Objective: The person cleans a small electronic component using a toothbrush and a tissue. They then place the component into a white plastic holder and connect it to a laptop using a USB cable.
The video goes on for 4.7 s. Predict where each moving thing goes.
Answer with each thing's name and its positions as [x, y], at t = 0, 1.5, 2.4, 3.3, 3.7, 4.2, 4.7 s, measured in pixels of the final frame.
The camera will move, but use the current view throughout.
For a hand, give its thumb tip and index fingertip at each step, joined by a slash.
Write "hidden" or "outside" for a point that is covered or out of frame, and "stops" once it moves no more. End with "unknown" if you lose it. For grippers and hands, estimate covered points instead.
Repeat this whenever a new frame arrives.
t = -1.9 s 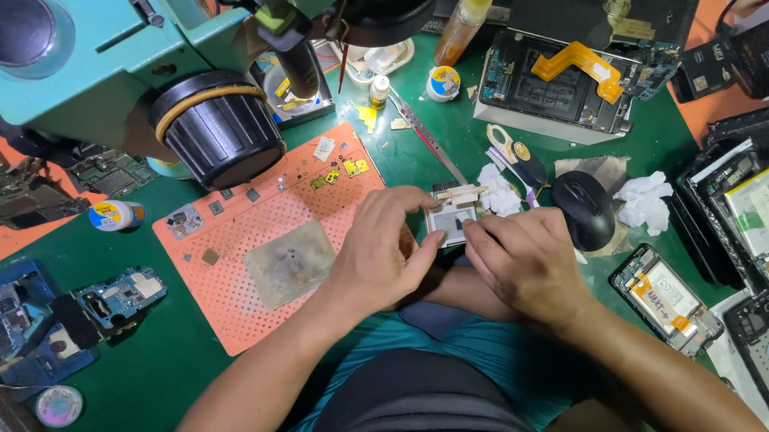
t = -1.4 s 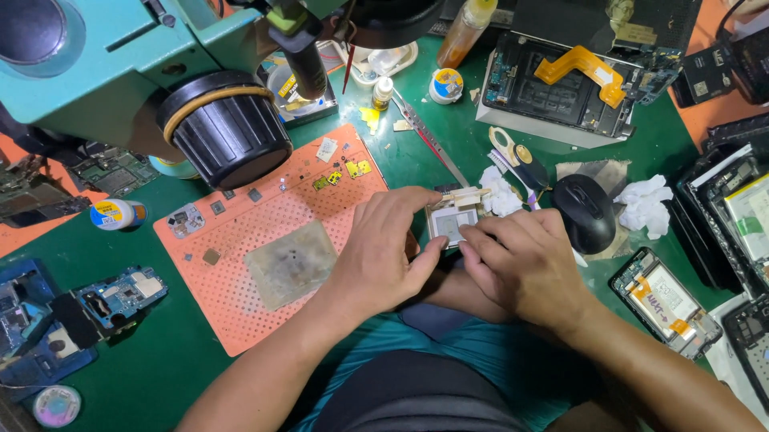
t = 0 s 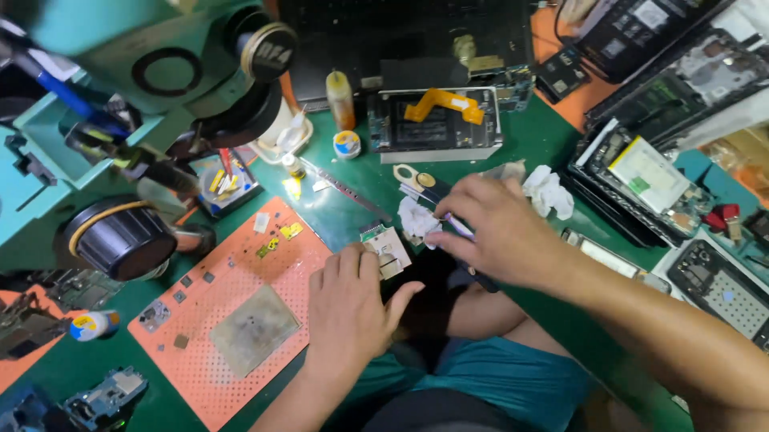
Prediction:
white plastic UFI chip holder: [386, 252] [578, 98] [586, 105] [564, 142] [572, 153] [597, 95] hidden
black UFI programmer box: [561, 74] [586, 73] [598, 79] [595, 103] [577, 78] [635, 63] [602, 82]
black USB cable: [560, 32] [560, 32] [560, 32] [556, 32] [542, 33] [581, 22] [578, 23]
left hand: [421, 284]/[373, 261] [553, 127]/[567, 100] [564, 137]/[576, 104] [569, 172]/[546, 129] [577, 167]/[564, 83] [670, 105]/[608, 47] [610, 118]/[579, 66]
right hand: [431, 242]/[439, 216] [634, 80]/[598, 42] [632, 98]/[608, 45] [621, 43]/[607, 62] [572, 73]/[569, 79] [640, 24]/[630, 10] [636, 45]/[626, 27]

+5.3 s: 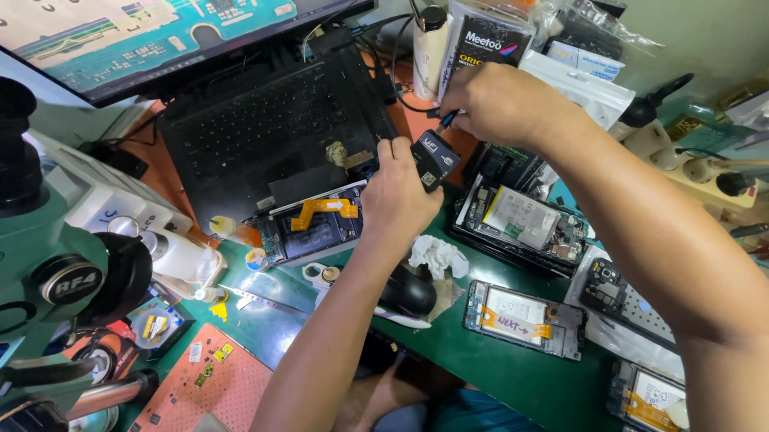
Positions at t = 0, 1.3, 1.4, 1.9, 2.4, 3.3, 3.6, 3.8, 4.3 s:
black UFI programmer box: [434, 158] [440, 171] [440, 169] [441, 180] [433, 173] [442, 155] [436, 164] stops
black USB cable: [418, 110] [417, 124] [418, 125] [418, 118] [399, 89] [414, 103] stops
black computer mouse: [408, 293] [408, 293] [408, 293] [408, 293] [408, 293] [408, 293] [408, 293] [391, 289] [388, 287]
left hand: [442, 189]/[408, 151] [438, 201]/[413, 166] [439, 198]/[415, 165] [424, 210]/[412, 174] [434, 203]/[409, 170] [442, 164]/[421, 159] [394, 237]/[379, 219] outside outside/[364, 409]
right hand: [458, 124]/[446, 114] [456, 122]/[443, 128] [460, 117]/[446, 124] [448, 115]/[449, 123] [386, 105]/[395, 100] [415, 134]/[419, 110] [426, 302]/[425, 259] [380, 328]/[382, 281] [380, 313]/[369, 286]

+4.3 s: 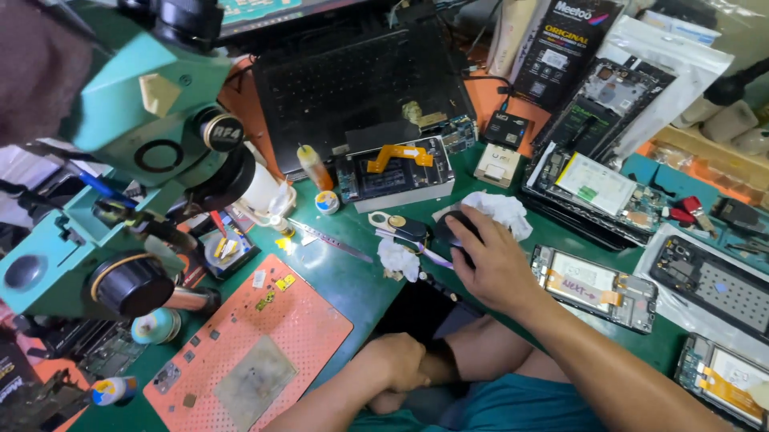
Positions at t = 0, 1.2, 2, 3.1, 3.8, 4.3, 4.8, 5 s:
black computer mouse: [458, 232] [471, 228] [473, 228] [476, 229] [476, 229] [482, 230] [472, 227] [471, 227]
left hand: [430, 384]/[410, 364] [430, 381]/[419, 355] [431, 388]/[416, 358] [426, 386]/[417, 358] [431, 363]/[424, 344] [420, 355]/[418, 337] [423, 365]/[413, 356] [427, 365]/[415, 356]
right hand: [452, 249]/[448, 219] [460, 248]/[457, 223] [462, 249]/[461, 224] [464, 248]/[459, 227] [459, 253]/[453, 231] [470, 254]/[462, 233] [457, 237]/[451, 218] [455, 236]/[453, 217]

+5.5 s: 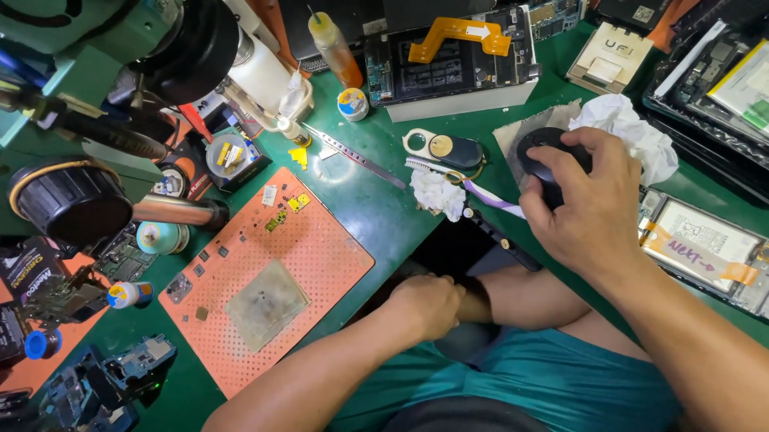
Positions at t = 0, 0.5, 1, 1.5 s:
black computer mouse: [553, 162] [548, 162] [535, 177] hidden
left hand: [459, 323]/[453, 295] [461, 323]/[454, 294] [478, 362]/[482, 331] outside
right hand: [535, 178]/[536, 150] [530, 174]/[527, 147] [514, 187]/[515, 152] [444, 301]/[415, 266]

